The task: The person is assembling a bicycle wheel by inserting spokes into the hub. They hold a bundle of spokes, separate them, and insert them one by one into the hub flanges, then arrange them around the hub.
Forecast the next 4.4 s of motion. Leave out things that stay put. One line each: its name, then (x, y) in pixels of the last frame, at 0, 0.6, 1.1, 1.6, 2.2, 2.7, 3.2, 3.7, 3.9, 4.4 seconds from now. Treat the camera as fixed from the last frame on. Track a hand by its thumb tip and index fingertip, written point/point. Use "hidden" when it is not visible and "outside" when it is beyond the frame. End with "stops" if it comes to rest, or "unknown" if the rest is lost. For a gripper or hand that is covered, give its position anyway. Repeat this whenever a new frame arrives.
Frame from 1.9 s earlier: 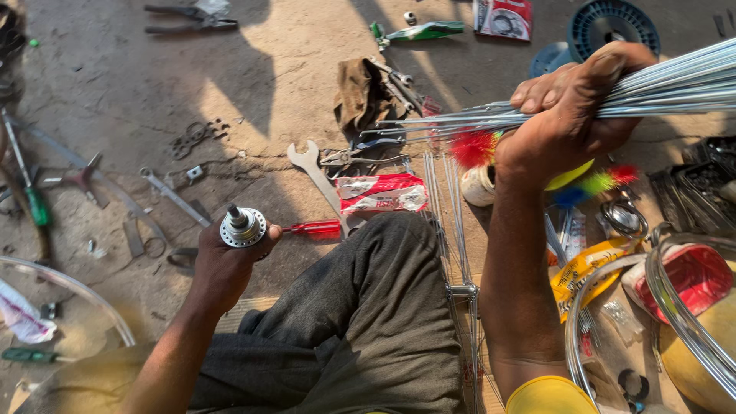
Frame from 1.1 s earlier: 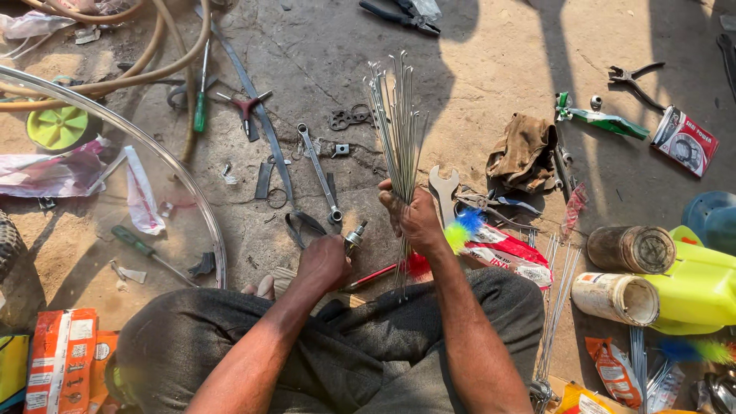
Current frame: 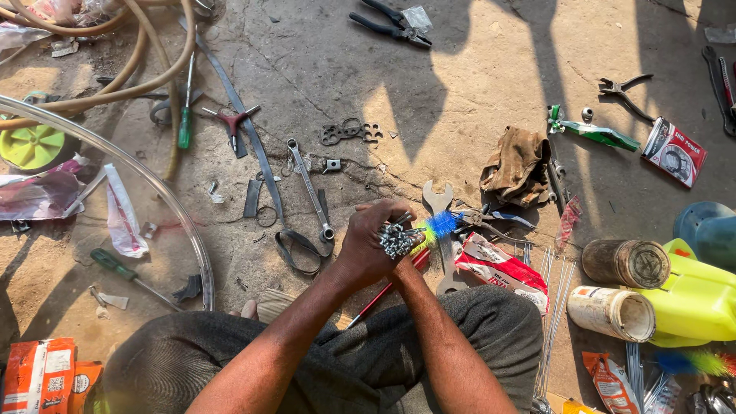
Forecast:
large bundle of steel spokes: (394, 239) (390, 259) (403, 259) (412, 235) (331, 236) (368, 263) (357, 250) (356, 248) (363, 250) (372, 263)
multicolored bristle hub brush: (423, 238) (436, 225) (438, 225) (427, 228) (408, 251) (418, 244) (403, 249) (485, 226) (639, 222) (626, 164)
left hand: (421, 233)/(407, 218) (429, 255)/(416, 247) (410, 252)/(417, 236) (416, 250)/(417, 211) (341, 204)/(341, 212) (385, 270)/(391, 235) (387, 239)/(385, 239) (381, 228)/(382, 225) (375, 228)/(388, 227) (387, 238)/(393, 250)
right hand: (364, 229)/(365, 215) (363, 232)/(361, 218) (381, 212)/(365, 208) (379, 208)/(361, 203) (318, 276)/(326, 281) (361, 236)/(360, 224) (405, 194)/(423, 164) (508, 217)/(496, 223) (607, 232)/(629, 223) (393, 213)/(378, 203)

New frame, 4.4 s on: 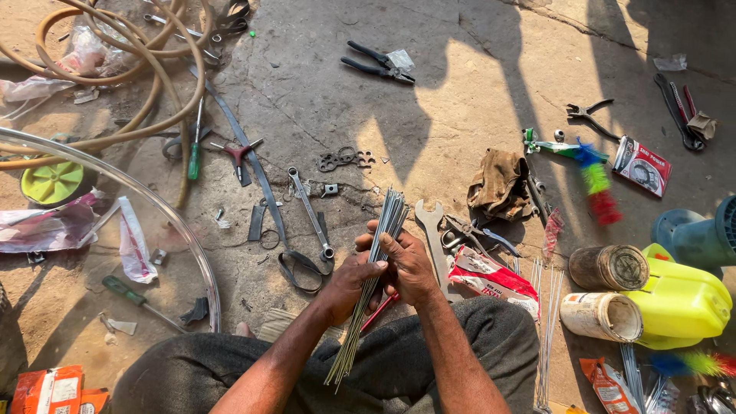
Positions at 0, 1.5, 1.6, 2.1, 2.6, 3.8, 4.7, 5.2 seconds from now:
large bundle of steel spokes: (368, 285) (407, 265) (409, 266) (404, 272) (395, 268) (376, 280) stops
left hand: (382, 260)/(388, 272) (413, 275)/(410, 271) (416, 277)/(406, 279) (421, 284)/(415, 282) (414, 282)/(405, 288) (413, 272)/(411, 278) (412, 277)/(409, 278) (410, 276)/(412, 271)
right hand: (387, 235)/(372, 227) (400, 267)/(400, 250) (399, 271)/(402, 247) (390, 281)/(393, 261) (394, 260)/(399, 247) (400, 224)/(398, 222) (407, 241)/(407, 235) (417, 222)/(415, 216)

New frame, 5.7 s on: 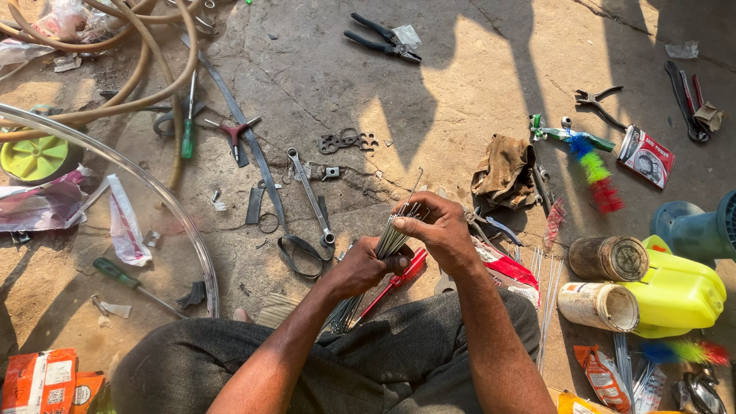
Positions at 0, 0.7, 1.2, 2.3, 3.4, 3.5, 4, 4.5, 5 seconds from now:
small bunch of steel spokes: hidden hidden hidden hidden hidden hidden hidden (418, 195) (437, 168)
right hand: (398, 222)/(398, 212) (396, 217)/(394, 202) (405, 231)/(405, 208) (439, 201)/(444, 188) (406, 221)/(431, 194) (405, 220)/(441, 184) (420, 202)/(417, 199) (432, 181)/(423, 177) (450, 152)/(445, 156)

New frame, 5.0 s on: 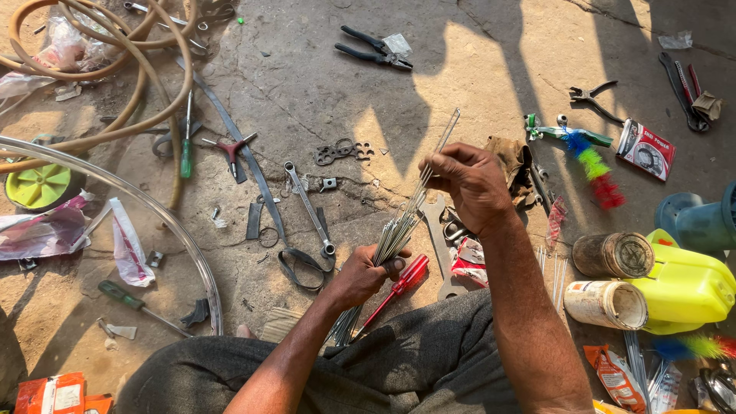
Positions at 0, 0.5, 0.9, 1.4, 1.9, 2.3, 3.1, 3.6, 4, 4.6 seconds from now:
small bunch of steel spokes: (427, 176) (430, 174) (422, 205) (441, 178) (526, 223) (420, 215) (467, 203) (412, 196) (414, 198) (644, 202)
right hand: (439, 160)/(434, 164) (460, 124)/(463, 105) (442, 168)/(438, 159) (468, 131)/(467, 139) (558, 219)/(549, 207) (416, 227)/(408, 227) (482, 178)/(466, 177) (390, 226)/(399, 215) (406, 206)/(413, 214) (639, 167)/(624, 163)

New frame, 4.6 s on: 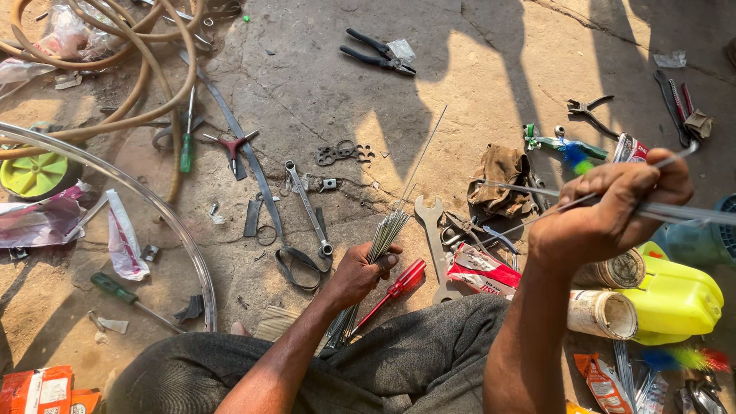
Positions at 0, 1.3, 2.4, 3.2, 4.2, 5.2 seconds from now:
large bundle of steel spokes: (363, 274) (370, 265) (381, 271) (378, 271) (361, 263) (357, 259)
small bunch of steel spokes: (638, 208) (415, 227) (469, 213) (512, 203) (446, 233) (425, 213)
left hand: (395, 257)/(397, 256) (397, 256)/(395, 253) (394, 267)/(404, 261) (409, 268)/(402, 261) (391, 243)/(391, 248) (390, 244)/(390, 249)
right hand: (634, 175)/(619, 170) (379, 245)/(389, 232) (442, 198)/(430, 203) (524, 150)/(512, 159) (439, 214)/(424, 210) (383, 220)/(382, 207)

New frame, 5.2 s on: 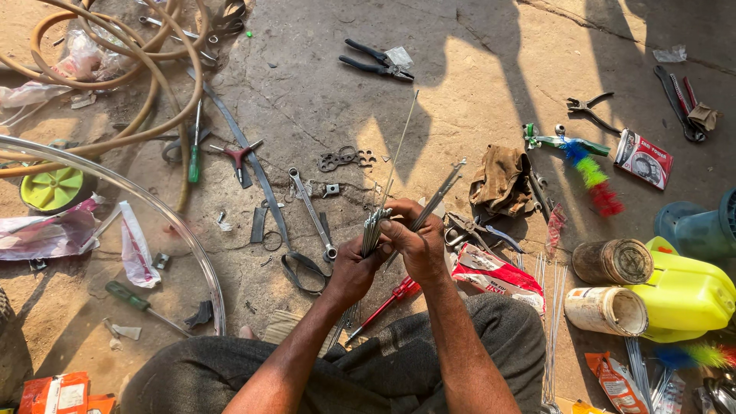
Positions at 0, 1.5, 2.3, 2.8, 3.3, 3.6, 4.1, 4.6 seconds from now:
small bunch of steel spokes: (424, 215) (632, 271) (401, 249) (503, 226) (446, 182) (409, 204) (401, 194) (440, 157)
left hand: (392, 247)/(393, 252) (394, 249)/(395, 255) (391, 240)/(390, 253) (401, 244)/(389, 258) (398, 252)/(398, 265) (398, 264)/(400, 275) (386, 268)/(397, 270) (390, 269)/(398, 272)
right hand: (383, 223)/(383, 210) (649, 250)/(638, 226) (385, 227)/(391, 218) (436, 198)/(424, 191) (418, 190)/(410, 192) (398, 220)/(386, 226) (387, 207)/(376, 215) (427, 160)/(408, 163)

